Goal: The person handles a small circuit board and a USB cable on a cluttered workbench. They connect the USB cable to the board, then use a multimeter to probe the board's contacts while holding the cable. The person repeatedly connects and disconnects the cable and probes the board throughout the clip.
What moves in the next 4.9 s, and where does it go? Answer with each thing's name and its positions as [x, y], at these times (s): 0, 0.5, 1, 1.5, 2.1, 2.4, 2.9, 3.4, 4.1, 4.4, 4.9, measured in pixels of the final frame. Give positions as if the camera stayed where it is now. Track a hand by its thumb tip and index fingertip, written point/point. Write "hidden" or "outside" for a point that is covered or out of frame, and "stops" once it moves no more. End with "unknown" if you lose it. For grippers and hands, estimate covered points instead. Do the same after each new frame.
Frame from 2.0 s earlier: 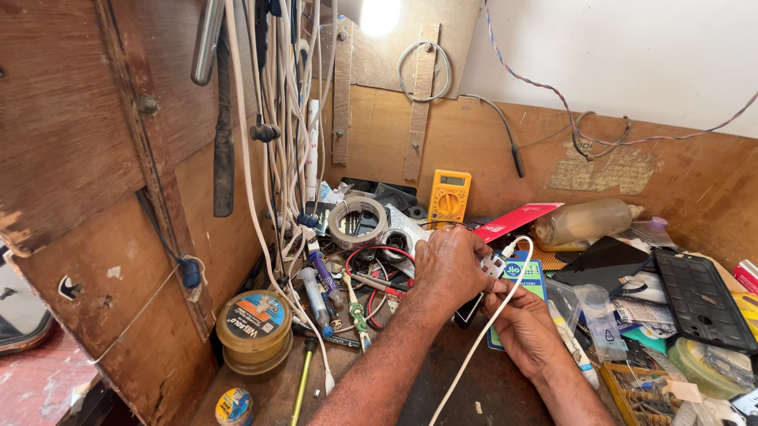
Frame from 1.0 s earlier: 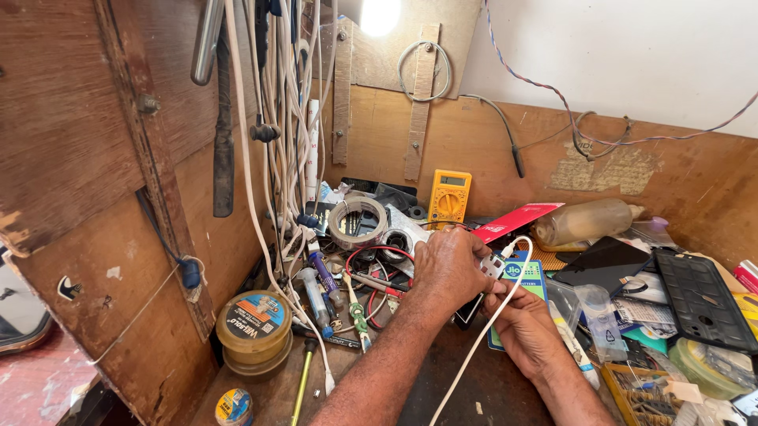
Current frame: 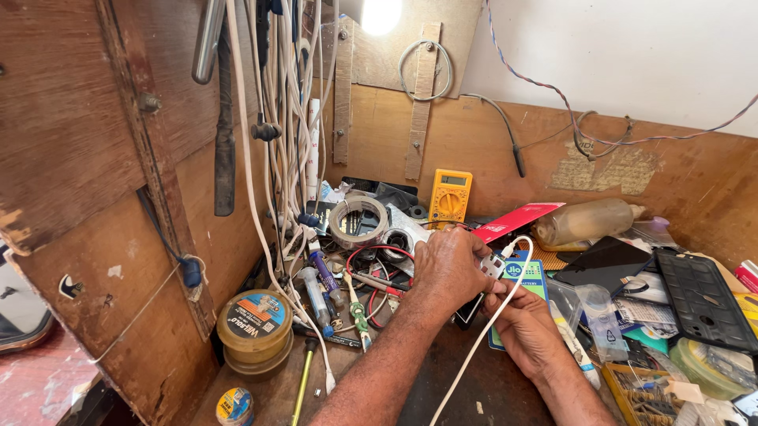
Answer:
small green circuit board with black speaker section: [483, 284] [471, 275] [448, 277] [451, 284] [452, 285] [450, 282] [450, 280] [469, 281] [491, 292] [477, 314] [435, 287]
white USB cable: [484, 330] [457, 317] [385, 293] [374, 298] [376, 301] [378, 302] [374, 301] [370, 307] [394, 331] [407, 363] [404, 355]
small blue and black phone battery: hidden hidden [481, 277] hidden hidden hidden hidden hidden hidden hidden [470, 297]
left hand: [499, 291]/[484, 256] [478, 287]/[468, 254] [443, 275]/[440, 243] [434, 277]/[443, 248] [436, 275]/[443, 247] [435, 273]/[440, 251] [435, 274]/[437, 251] [442, 288]/[446, 251] [429, 264]/[461, 282] [469, 335]/[475, 327] [434, 295]/[434, 290]
right hand: [491, 300]/[491, 285] [477, 302]/[471, 285] [479, 296]/[487, 278] [483, 322]/[485, 288] [498, 285]/[483, 278] [483, 293]/[465, 286] [480, 300]/[470, 285] [505, 291]/[496, 276] [530, 281]/[521, 272] [507, 288]/[499, 279] [489, 287]/[478, 311]

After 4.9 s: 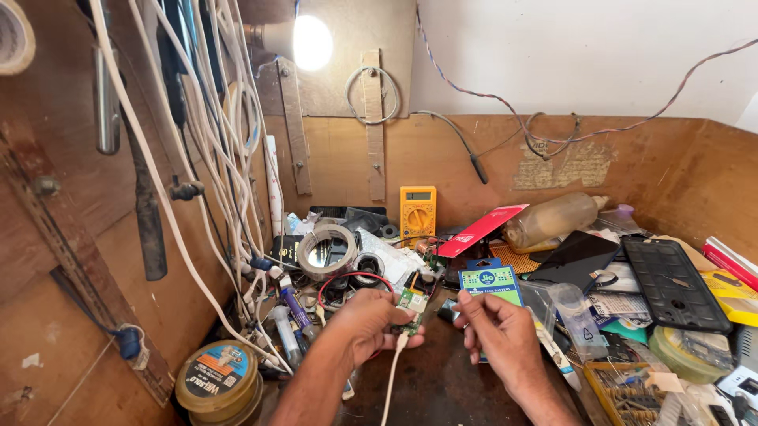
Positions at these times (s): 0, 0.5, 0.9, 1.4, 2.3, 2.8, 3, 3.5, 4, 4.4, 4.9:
small green circuit board with black speaker section: [413, 304] [426, 288] [423, 283] [431, 273] stops
white USB cable: [391, 379] [402, 368] [412, 366] [440, 367] [447, 367] stops
left hand: [413, 313]/[413, 307] [422, 300]/[421, 285] [423, 295]/[420, 281] [435, 286]/[426, 273] [440, 274]/[433, 273] [439, 273]/[429, 270] [444, 287]/[430, 273] [430, 278]/[425, 275] [430, 275]/[429, 273] [430, 276]/[423, 267] [432, 289]/[426, 270]
right hand: [464, 297]/[459, 323] [448, 312]/[440, 326] [432, 326]/[428, 346] [441, 313]/[429, 332] [446, 310]/[439, 334] stops

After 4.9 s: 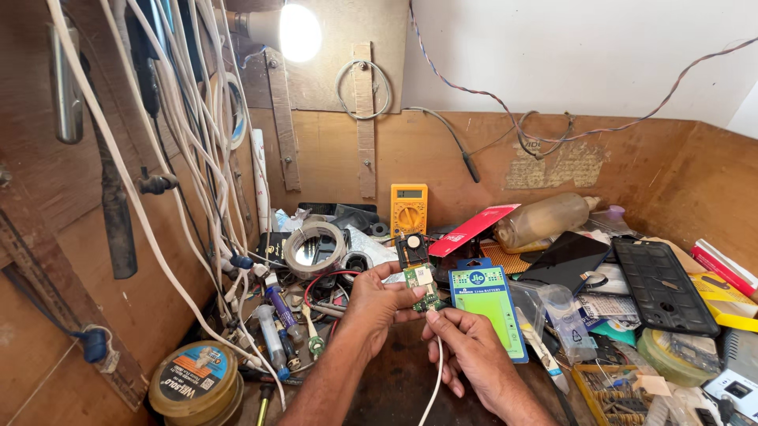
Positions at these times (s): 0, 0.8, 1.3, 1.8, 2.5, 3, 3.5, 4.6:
small green circuit board with black speaker section: [418, 276] [417, 277] [418, 277] [419, 277] [418, 276] [419, 272] [422, 270] [414, 342]
left hand: [422, 289]/[416, 269] [422, 291]/[415, 272] [426, 293]/[420, 274] [430, 294]/[420, 275] [422, 287]/[416, 273] [423, 283]/[416, 267] [426, 277]/[422, 265] [424, 340]/[407, 342]
right hand: [435, 316]/[430, 339] [433, 315]/[428, 340] [434, 315]/[429, 340] [434, 315]/[428, 340] [435, 315]/[429, 340] [436, 313]/[432, 338] [442, 308]/[435, 333] [474, 292]/[458, 313]

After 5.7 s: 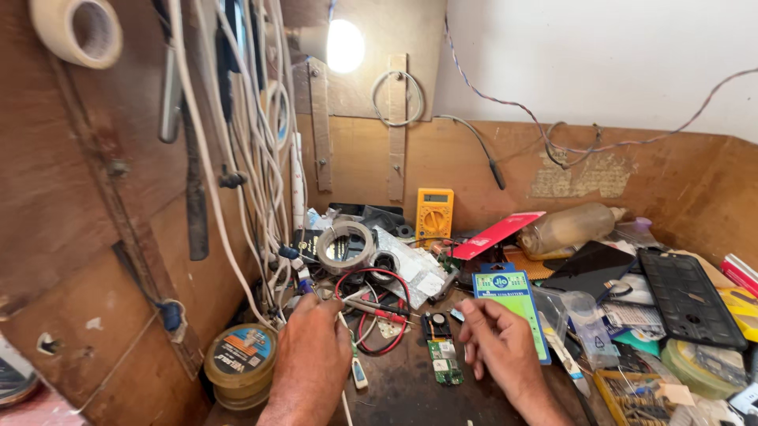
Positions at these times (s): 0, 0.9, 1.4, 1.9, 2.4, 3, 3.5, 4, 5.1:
white USB cable: [345, 400] [341, 399] [347, 411] [318, 340] stops
red multimeter probe: [381, 312] [371, 308] [430, 271] [422, 313] [406, 298] [404, 306] [392, 311] stops
black multimeter probe: [385, 306] [376, 305] [437, 266] [440, 295] [472, 317] [468, 317] [464, 314] [464, 318] [458, 328]
left hand: [341, 321]/[340, 302] [334, 317]/[336, 304] [339, 328]/[344, 312] [415, 296]/[422, 297] [414, 301]/[409, 307] [408, 300]/[410, 300] [404, 319]/[398, 310] stops
right hand: [468, 309]/[455, 316] [390, 326]/[402, 313] [433, 282]/[438, 291] [434, 307]/[436, 312] [465, 309]/[471, 330] [464, 311]/[461, 323] [447, 331]/[443, 327] [445, 334]/[443, 332] [443, 353]/[443, 346]

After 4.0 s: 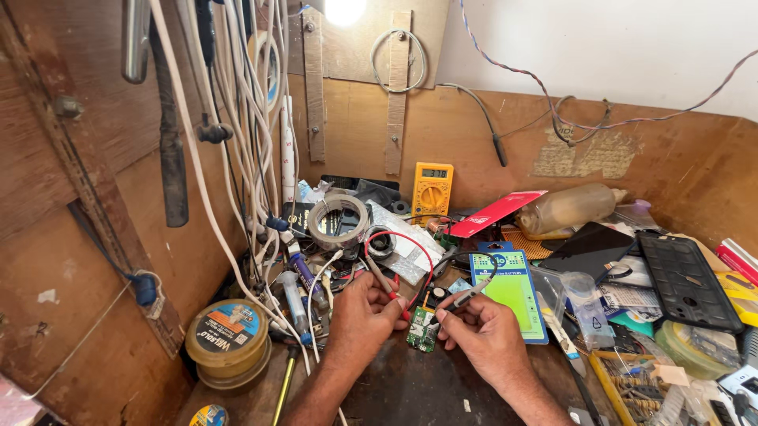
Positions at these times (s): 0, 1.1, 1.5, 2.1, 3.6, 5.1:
black multimeter probe: [463, 299] [458, 310] [455, 311] [446, 314] [452, 282] [441, 281]
right hand: [442, 314]/[439, 312] [439, 333]/[439, 327] [436, 335]/[435, 326] [433, 335]/[435, 327] [443, 302]/[438, 290] [433, 306]/[429, 303]

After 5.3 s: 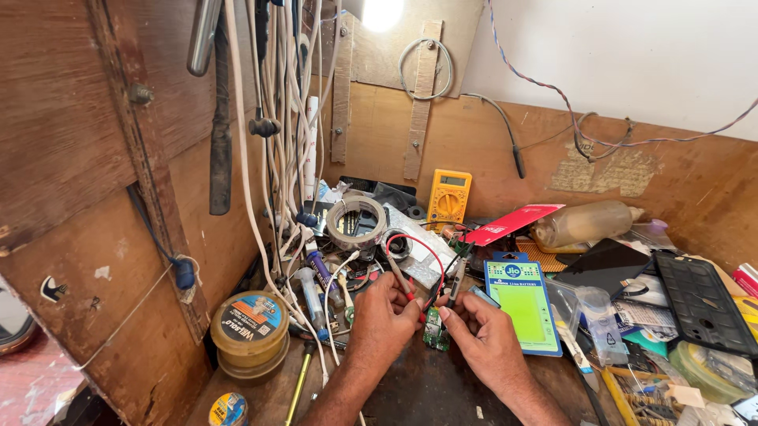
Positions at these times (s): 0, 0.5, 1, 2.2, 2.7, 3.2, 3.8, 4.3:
small green circuit board with black speaker section: [437, 322] [437, 322] [437, 322] [437, 322] [437, 322] [451, 309] [446, 322] [468, 293]
red multimeter probe: [405, 286] [405, 286] [405, 287] [383, 292] [369, 287] stops
black multimeter probe: [455, 288] [456, 288] [484, 282] [484, 299] hidden hidden hidden hidden
left hand: [420, 301]/[411, 292] [420, 301]/[411, 293] [420, 300]/[413, 293] [388, 271]/[366, 271] [448, 330]/[426, 300] [437, 322]/[424, 308] [444, 305]/[444, 313] [444, 286]/[446, 271]
right hand: [444, 313]/[440, 310] [443, 314]/[440, 311] [469, 302]/[468, 290] [473, 295]/[473, 285] [479, 295]/[481, 289] [476, 297]/[479, 291] [475, 296]/[473, 282] [493, 295]/[479, 287]

